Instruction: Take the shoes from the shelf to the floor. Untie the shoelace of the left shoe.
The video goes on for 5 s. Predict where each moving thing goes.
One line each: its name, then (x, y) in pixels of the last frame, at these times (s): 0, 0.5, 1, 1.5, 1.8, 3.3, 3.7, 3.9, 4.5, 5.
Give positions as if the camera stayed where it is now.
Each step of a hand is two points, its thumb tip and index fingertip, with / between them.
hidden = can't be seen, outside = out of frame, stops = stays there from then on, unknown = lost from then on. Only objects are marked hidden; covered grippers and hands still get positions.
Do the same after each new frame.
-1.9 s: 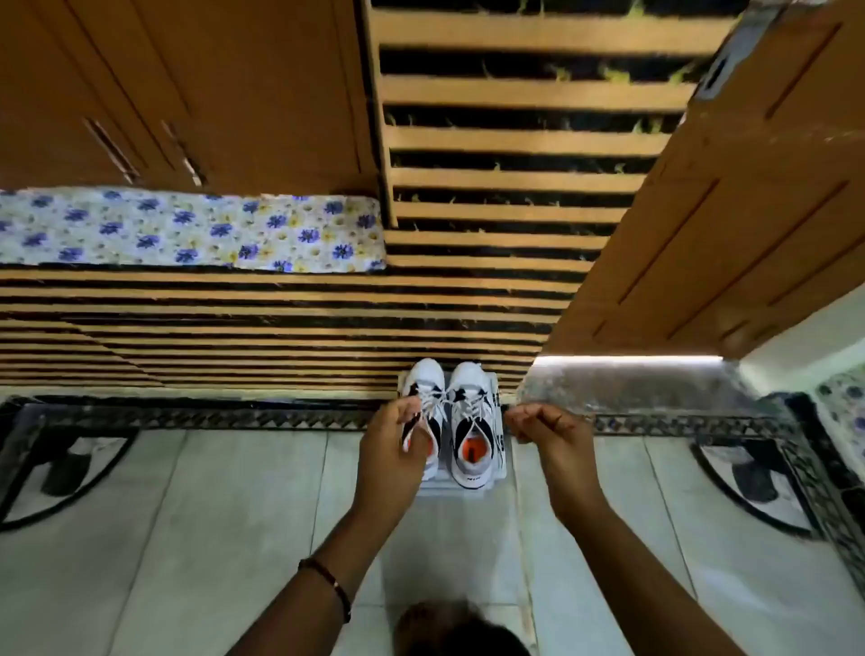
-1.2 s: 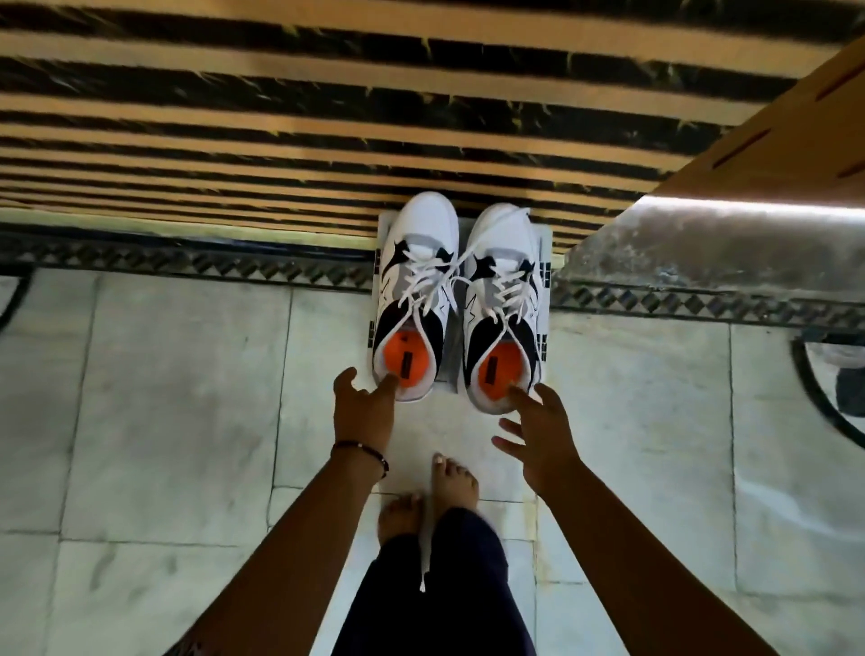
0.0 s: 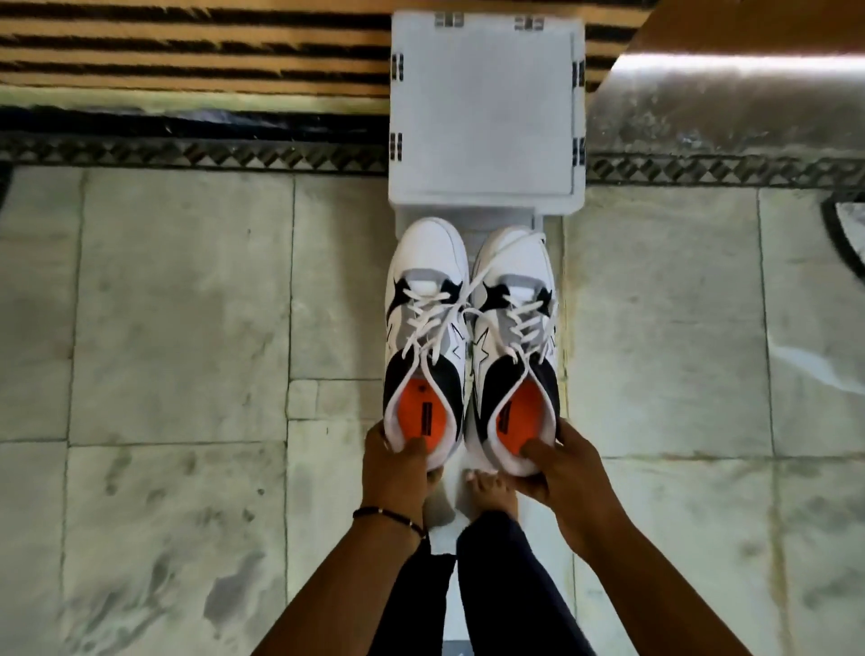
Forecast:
white and black sneaker with orange insole: (426, 341) (435, 355) (435, 355) (438, 369) (437, 369) (426, 391) (428, 396) (428, 398) (427, 388) (427, 388)
white and black sneaker with orange insole: (515, 349) (483, 355) (482, 351) (475, 384) stops
left hand: (430, 431)/(416, 413) (439, 400)/(436, 394) (449, 395)/(443, 386) (435, 372)/(428, 349) (441, 355)/(436, 346) (435, 343)/(440, 323) (447, 355)/(452, 323) (449, 358)/(458, 327) (436, 366)/(444, 351) (438, 363)/(432, 359)
right hand: (521, 452)/(516, 423) (487, 401)/(484, 389) (486, 386)/(489, 381) (479, 363)/(475, 364) (445, 361)/(463, 364) (435, 351)/(432, 356) (432, 356)/(430, 365) (432, 356)/(432, 370) (435, 351)/(434, 356) (433, 362)/(430, 362)

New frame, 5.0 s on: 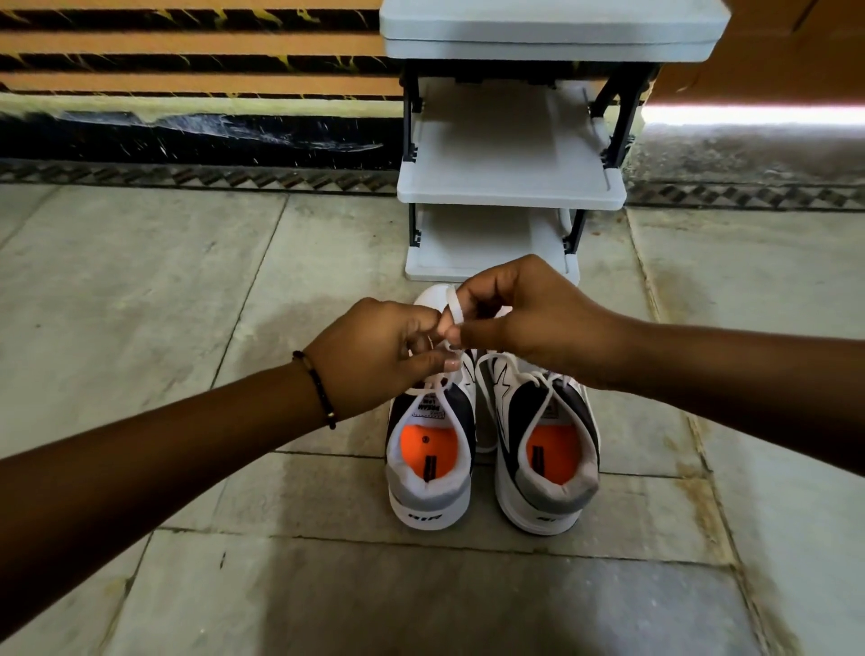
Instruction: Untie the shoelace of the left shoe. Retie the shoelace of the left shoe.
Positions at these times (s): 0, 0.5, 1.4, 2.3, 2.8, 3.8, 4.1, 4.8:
white and black sneaker with orange insole: (432, 408) (435, 404) (430, 404) (431, 404) (439, 402) (424, 412) (413, 405) (385, 397)
left hand: (458, 357)/(446, 353) (427, 290)/(442, 299) (392, 355)/(413, 329) (402, 334)/(415, 331) (382, 376)/(392, 352) (352, 362)/(363, 373) (344, 341)/(355, 347) (327, 316)/(337, 346)
right hand: (447, 335)/(441, 335) (445, 320)/(445, 314) (449, 345)/(450, 309) (470, 341)/(468, 344) (490, 383)/(493, 377) (443, 409)/(461, 408) (436, 385)/(444, 390) (400, 325)/(400, 338)

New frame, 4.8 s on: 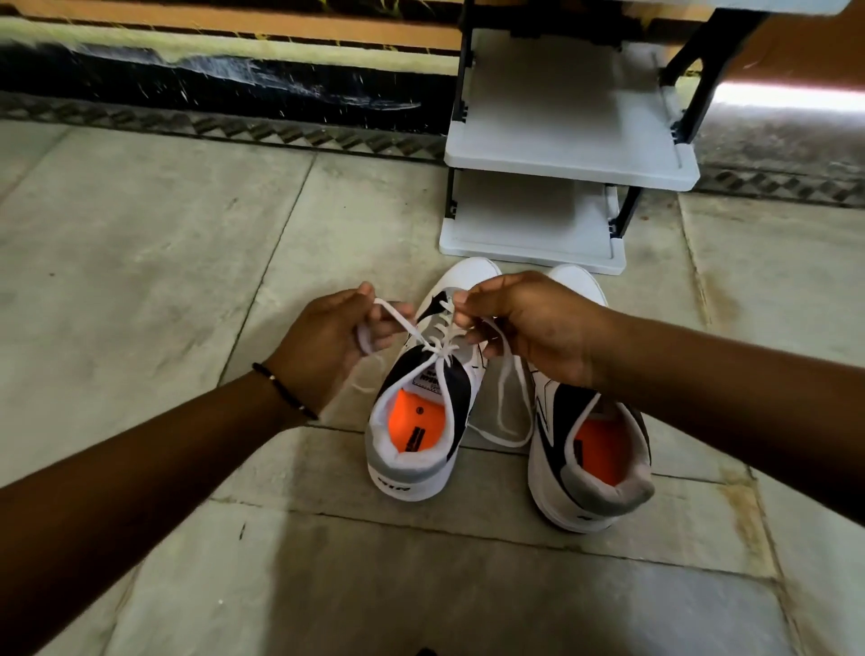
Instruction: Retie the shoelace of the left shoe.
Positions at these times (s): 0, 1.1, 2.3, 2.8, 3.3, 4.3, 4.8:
white and black sneaker with orange insole: (430, 379) (420, 384) (423, 392) (414, 392) (420, 390) (408, 395) (419, 394)
left hand: (368, 286)/(380, 320) (444, 357)/(440, 326) (435, 354)/(438, 326) (438, 336)/(440, 332) (432, 348)/(432, 328) (433, 326)/(437, 309) (424, 315)/(418, 296)
right hand: (451, 301)/(451, 315) (450, 344)/(460, 318) (445, 351)/(434, 347) (457, 349)/(435, 342) (435, 354)/(446, 358) (441, 362)/(440, 367) (449, 356)/(460, 363)

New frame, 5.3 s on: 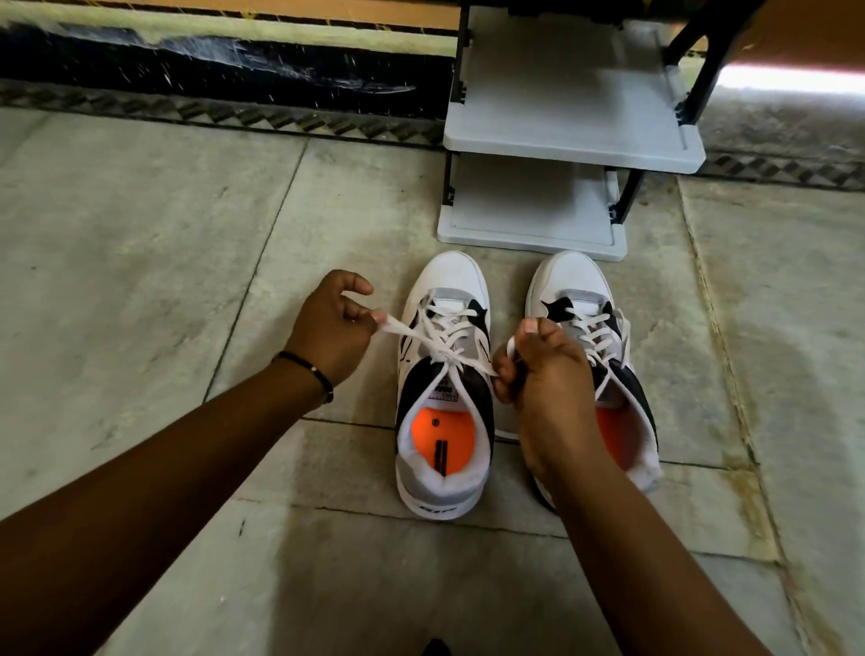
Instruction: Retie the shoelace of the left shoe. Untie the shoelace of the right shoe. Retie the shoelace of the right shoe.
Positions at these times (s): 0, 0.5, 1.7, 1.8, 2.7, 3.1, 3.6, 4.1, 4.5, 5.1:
white and black sneaker with orange insole: (445, 384) (446, 385) (566, 408) stops
white and black sneaker with orange insole: (595, 375) (595, 375) (599, 389) (607, 389) (607, 391) (644, 400) (633, 396) (627, 396) (628, 393) (605, 391)
left hand: (384, 308)/(375, 289) (372, 325)/(359, 304) (458, 386)/(446, 315) (498, 379)/(513, 306) (594, 342)/(594, 354) (667, 263)/(693, 256) (615, 320)/(636, 318) (626, 331)/(580, 363) (604, 270)/(614, 286) (482, 250)/(500, 253)
right hand: (516, 324)/(519, 348) (514, 336)/(524, 362) (621, 371)/(636, 382) (614, 355)/(635, 365) (627, 336)/(613, 342) (592, 350)/(594, 356) (620, 298)/(613, 315) (627, 332)/(628, 336) (634, 274)/(630, 287) (711, 335)/(721, 327)

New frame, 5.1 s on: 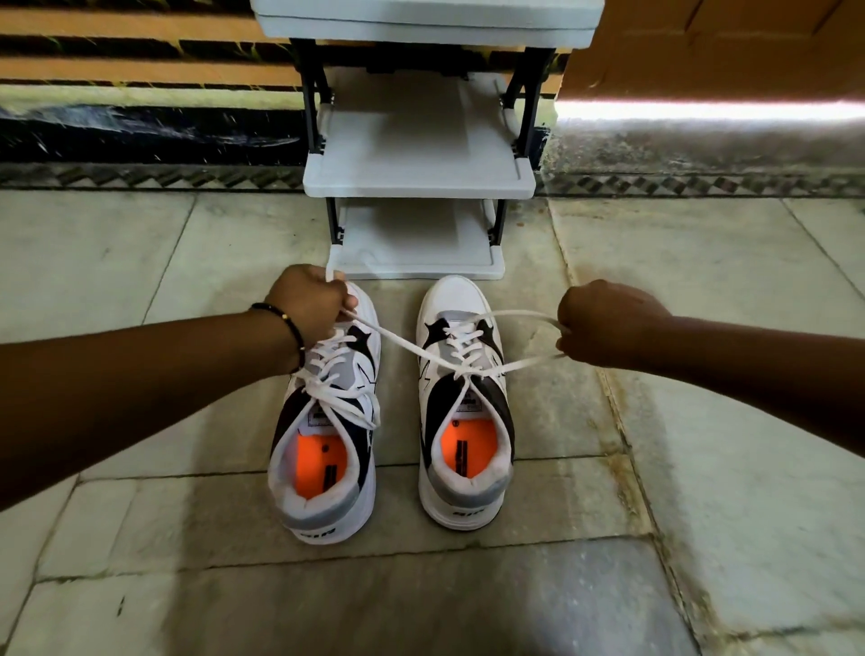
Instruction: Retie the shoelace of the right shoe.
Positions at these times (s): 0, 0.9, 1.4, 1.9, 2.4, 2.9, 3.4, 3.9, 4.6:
left hand: (342, 286)/(354, 287) (436, 363)/(446, 360) (434, 359)/(433, 359) (443, 316)/(461, 320) (465, 353)/(463, 341) (469, 343)/(465, 341) (452, 319)/(456, 330) (466, 339)/(466, 338) (472, 368)/(467, 334)
right hand: (555, 336)/(566, 328) (514, 375)/(516, 388) (509, 370)/(516, 381) (469, 321)/(459, 329) (475, 345)/(447, 331) (471, 364)/(460, 348) (474, 347)/(464, 344) (475, 344)/(462, 342) (471, 366)/(478, 359)

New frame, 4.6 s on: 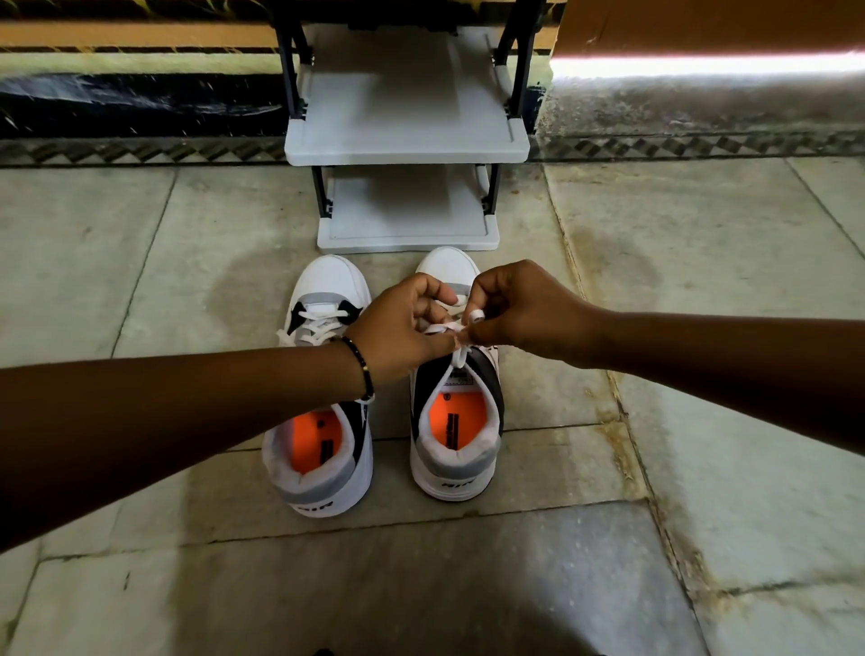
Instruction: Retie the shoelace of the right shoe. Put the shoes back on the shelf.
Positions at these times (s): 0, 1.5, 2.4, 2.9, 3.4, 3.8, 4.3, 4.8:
white and black sneaker with orange insole: (320, 413) (320, 413) (304, 393) (325, 314) (239, 147) hidden hidden hidden
white and black sneaker with orange insole: (454, 376) (444, 376) (445, 377) (435, 351) (449, 297) hidden outside outside
left hand: (465, 339)/(459, 304) (390, 299)/(382, 289) (349, 430)/(344, 372) (344, 396)/(336, 360) (301, 358)/(310, 310) unknown
right hand: (465, 337)/(472, 329) (510, 380)/(503, 393) (466, 420)/(468, 412) (451, 400)/(446, 348) (476, 347)/(480, 307) unknown

